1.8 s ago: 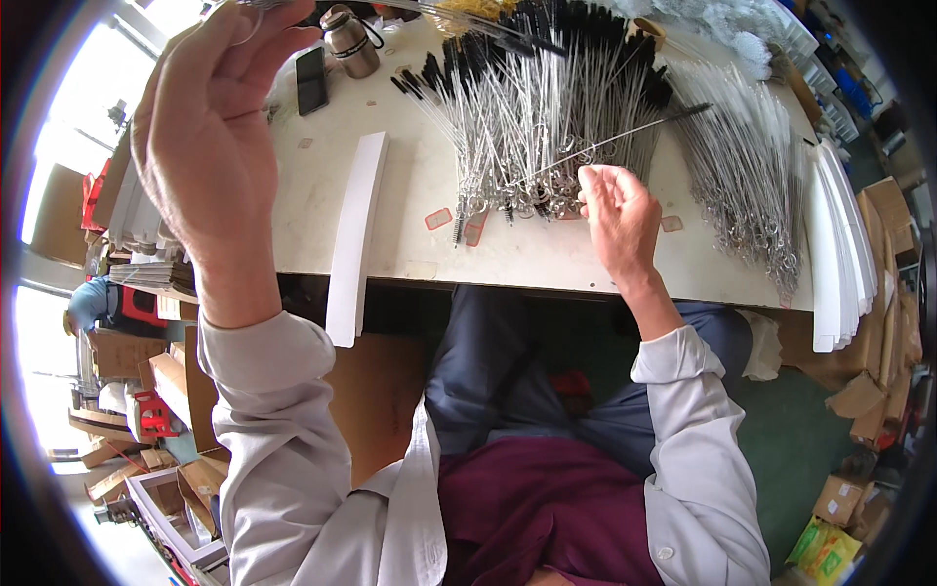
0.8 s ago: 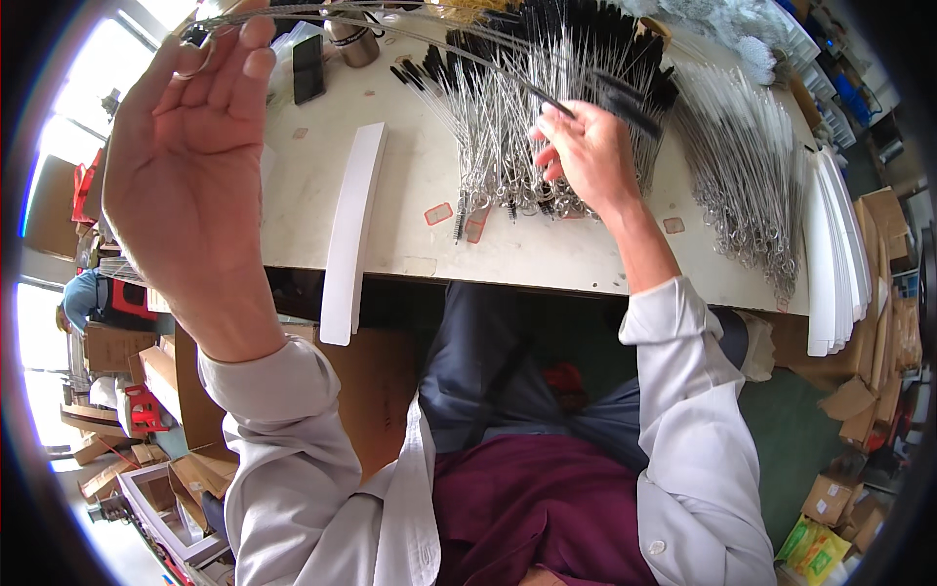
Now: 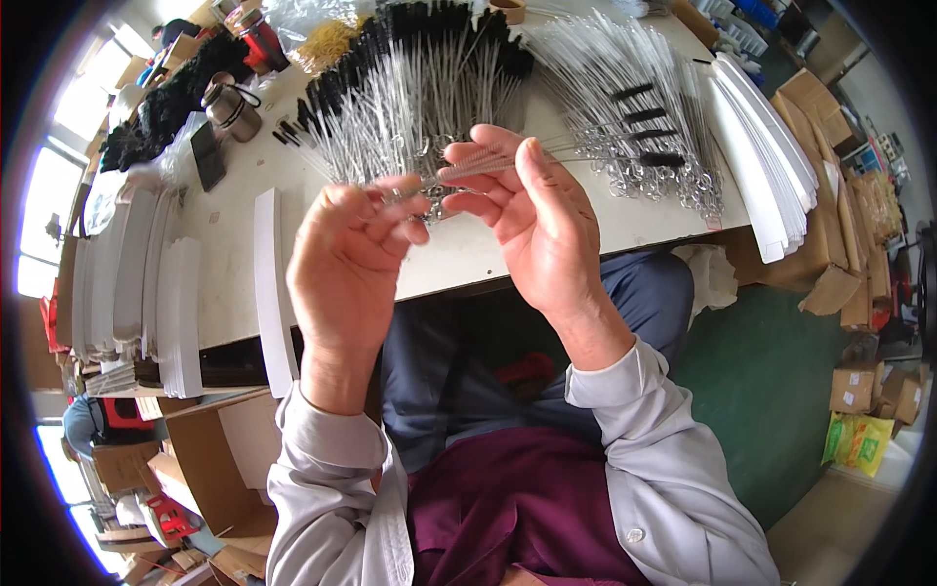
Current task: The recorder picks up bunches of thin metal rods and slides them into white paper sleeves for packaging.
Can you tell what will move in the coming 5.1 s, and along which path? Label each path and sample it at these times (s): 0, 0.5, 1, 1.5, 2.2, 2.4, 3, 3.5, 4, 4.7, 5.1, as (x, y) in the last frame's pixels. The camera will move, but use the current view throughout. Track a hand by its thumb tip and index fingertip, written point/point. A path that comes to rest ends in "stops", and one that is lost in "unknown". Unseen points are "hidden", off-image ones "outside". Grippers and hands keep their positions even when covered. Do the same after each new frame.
bunch of black-bristled wire brushes: (542, 158) (603, 176) (690, 187) (685, 184) (683, 182) (680, 179) (681, 154) (647, 121) (621, 116) (484, 234) (476, 262)
bunch of white-bristled wire brushes: hidden hidden hidden hidden hidden (647, 112) (650, 94) (625, 53) (577, 137) (477, 251) (461, 274)
left hand: (327, 199)/(358, 202) (528, 312)/(530, 320) (577, 251)/(571, 260) (620, 160)/(602, 162) (621, 134)/(608, 134) (630, 129)/(618, 124) (630, 101)/(624, 95) outside outside (397, 163)/(399, 165) (370, 196)/(372, 198)
right hand: (535, 142)/(473, 131) (613, 173)/(570, 168) (680, 187)/(658, 182) (675, 189)/(652, 187) (669, 189)/(648, 187) (667, 188)/(645, 186) (674, 161)/(649, 159) (643, 117)/(621, 115) (628, 114)/(594, 124) (504, 257)/(477, 282) (492, 288)/(475, 310)

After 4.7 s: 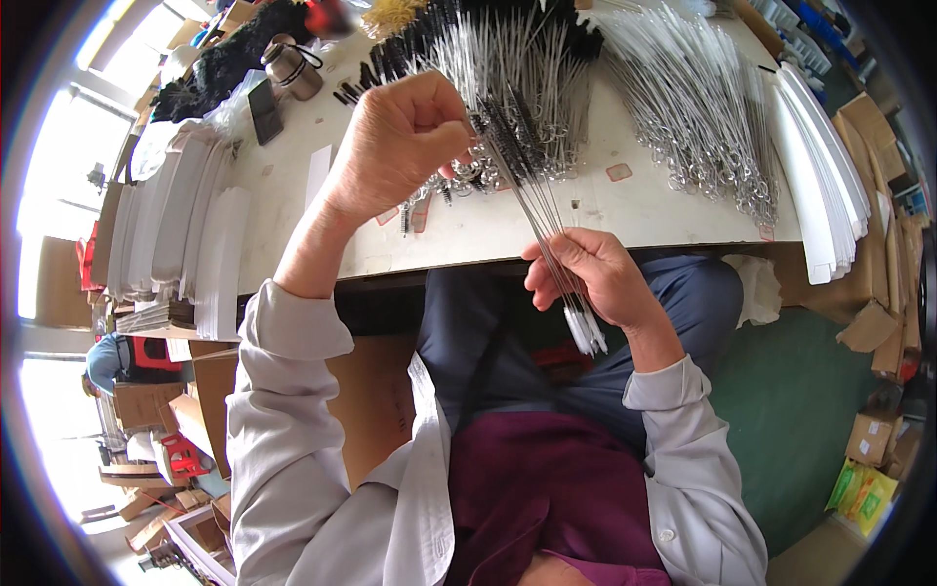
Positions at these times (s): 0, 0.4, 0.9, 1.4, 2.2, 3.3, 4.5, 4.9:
bunch of black-bristled wire brushes: (540, 208) (529, 236) (521, 247) (508, 256) (457, 297) (463, 296) (532, 296) (525, 298)
bunch of white-bristled wire brushes: (531, 223) (512, 246) (513, 249) (502, 260) (453, 306) (461, 301) (519, 320) (520, 311)
long white paper sleeve box: (318, 183) (318, 183) (318, 183) (319, 237) (295, 229) (343, 253) (443, 340) (450, 343)
left hand: (459, 126)/(461, 128) (428, 157)/(430, 160) (434, 199)/(433, 196) (344, 264)/(301, 243) (328, 234)/(336, 211) (365, 246)/(392, 239) (476, 348)/(473, 307) (489, 344)/(472, 314)
right hand: (557, 233)/(527, 256) (542, 264)/(521, 284) (532, 272)/(520, 278) (525, 280)/(517, 289) (492, 322)/(493, 346) (475, 314)/(484, 312) (499, 306)/(509, 286) (536, 297)/(536, 292)

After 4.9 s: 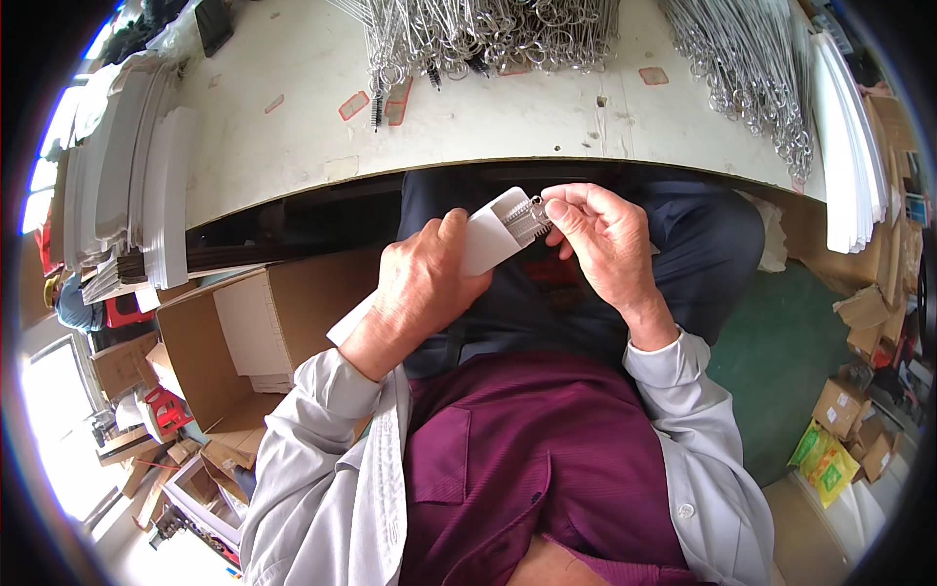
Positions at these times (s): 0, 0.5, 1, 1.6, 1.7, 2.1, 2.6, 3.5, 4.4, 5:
long white paper sleeve box: (436, 264) (443, 269) (444, 270) (449, 275) (450, 274) (451, 278) (460, 280) (503, 255) (505, 256) (509, 267)
left hand: (481, 262)/(461, 226) (486, 263)/(465, 230) (484, 264)/(465, 232) (490, 273)/(478, 237) (492, 273)/(480, 237) (493, 275)/(479, 246) (496, 279)/(482, 250) (527, 279)/(513, 201) (530, 270)/(507, 213) (524, 280)/(504, 235)
right hand: (546, 209)/(544, 202) (533, 225)/(540, 210) (536, 223)/(548, 214) (542, 214)/(557, 216) (532, 224)/(547, 224) (527, 231)/(537, 222) (527, 238)/(530, 230) (554, 235)/(549, 212) (529, 250)/(525, 231) (526, 247)/(529, 247)

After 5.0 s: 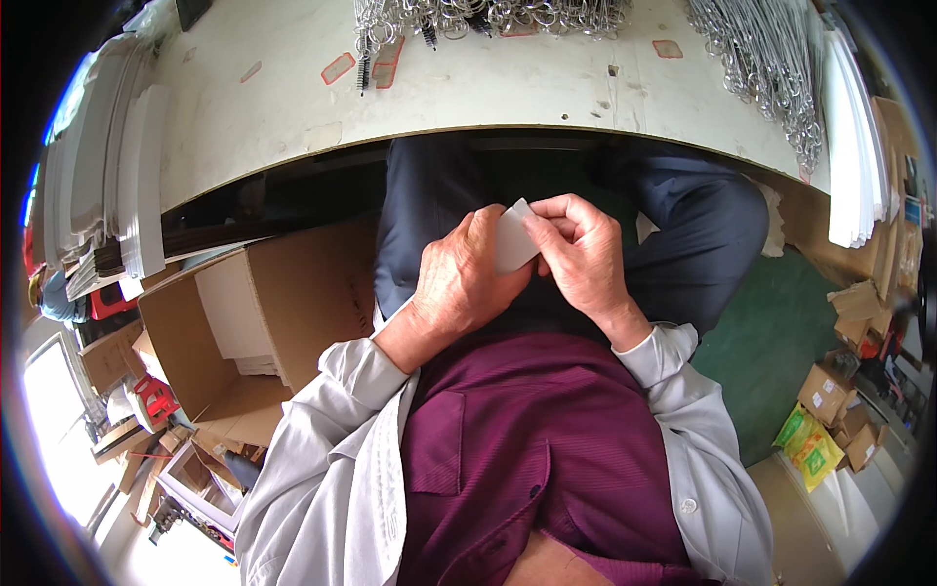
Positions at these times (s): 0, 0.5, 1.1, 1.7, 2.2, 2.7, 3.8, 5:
long white paper sleeve box: (508, 243) (508, 247) (504, 242) (510, 237) (499, 234) (419, 245) hidden hidden
left hand: (520, 255)/(501, 208) (514, 262)/(502, 217) (519, 255)/(498, 208) (528, 250)/(505, 202) (515, 242)/(493, 201) (403, 264)/(396, 243) (234, 113)/(222, 96) (286, 99)/(282, 90)
right hand: (525, 221)/(526, 221) (529, 217)/(533, 228) (511, 246)/(513, 202) (524, 239)/(524, 197) (513, 238)/(508, 193) (542, 179)/(536, 147) (623, 101)/(629, 94) (838, 208)/(863, 202)

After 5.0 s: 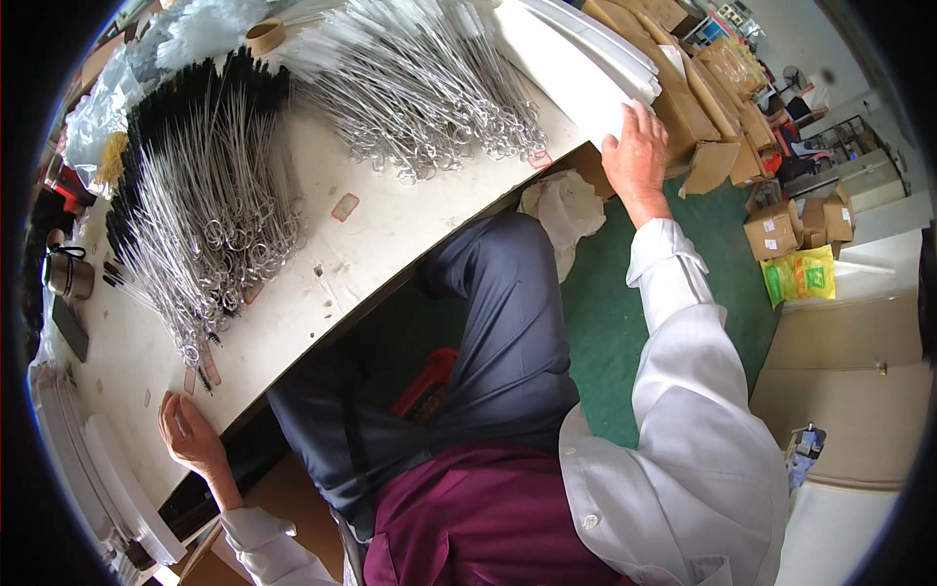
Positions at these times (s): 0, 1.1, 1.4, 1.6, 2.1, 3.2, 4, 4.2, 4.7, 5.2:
long white paper sleeve box: (589, 62) (298, 358) (292, 366) (293, 372) (287, 392) (306, 395) (309, 357) (292, 332) stops
left hand: (181, 401)/(174, 395) (349, 350)/(320, 291) (330, 354)/(300, 307) (331, 357)/(301, 312) (338, 372)/(309, 320) (353, 380)/(329, 334) (316, 390)/(272, 341) (302, 360)/(261, 321) (308, 347)/(265, 315) (265, 404)/(238, 364)
right hand: (612, 134)/(625, 103) (402, 322)/(360, 293) (392, 306)/(377, 268) (375, 317)/(369, 278) (371, 321)/(374, 310) (374, 361)/(339, 324) (365, 345)/(331, 300) (352, 309)/(317, 272) (351, 303)/(312, 270) (365, 304)/(332, 256)

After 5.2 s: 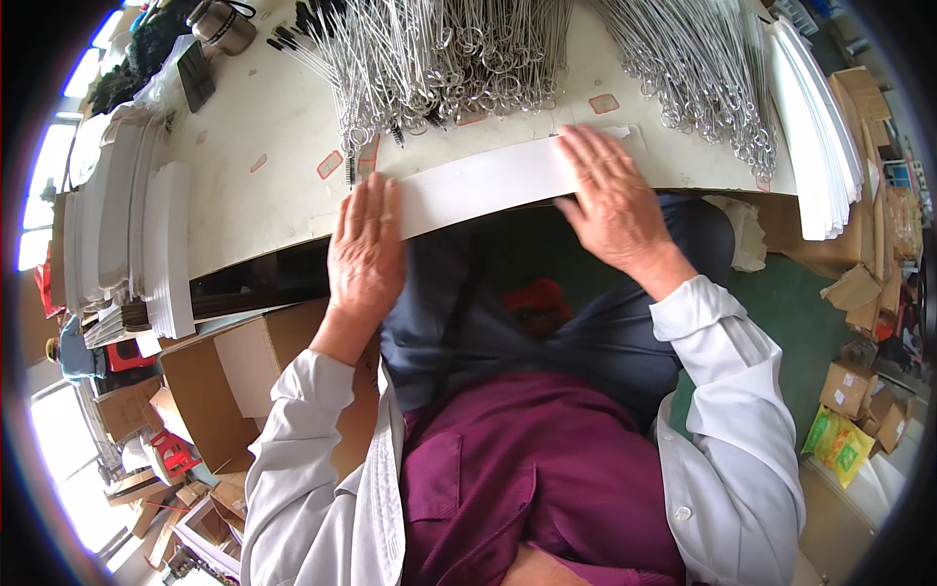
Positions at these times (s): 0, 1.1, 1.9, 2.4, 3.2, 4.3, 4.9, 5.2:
long white paper sleeve box: (483, 183) (459, 269) (490, 283) (494, 291) (497, 299) (489, 294) (487, 302) (493, 301)
left hand: (393, 231)/(396, 177) (473, 293)/(458, 239) (501, 303)/(497, 240) (505, 307)/(496, 268) (514, 306)/(489, 262) (504, 303)/(480, 261) (503, 312)/(484, 272) (502, 313)/(489, 278)
right hand: (559, 198)/(562, 137) (541, 253)/(552, 215) (510, 284)/(510, 286) (508, 289)/(512, 262) (502, 281)/(501, 273) (497, 297)/(498, 261) (496, 308)/(498, 268) (490, 307)/(496, 258)

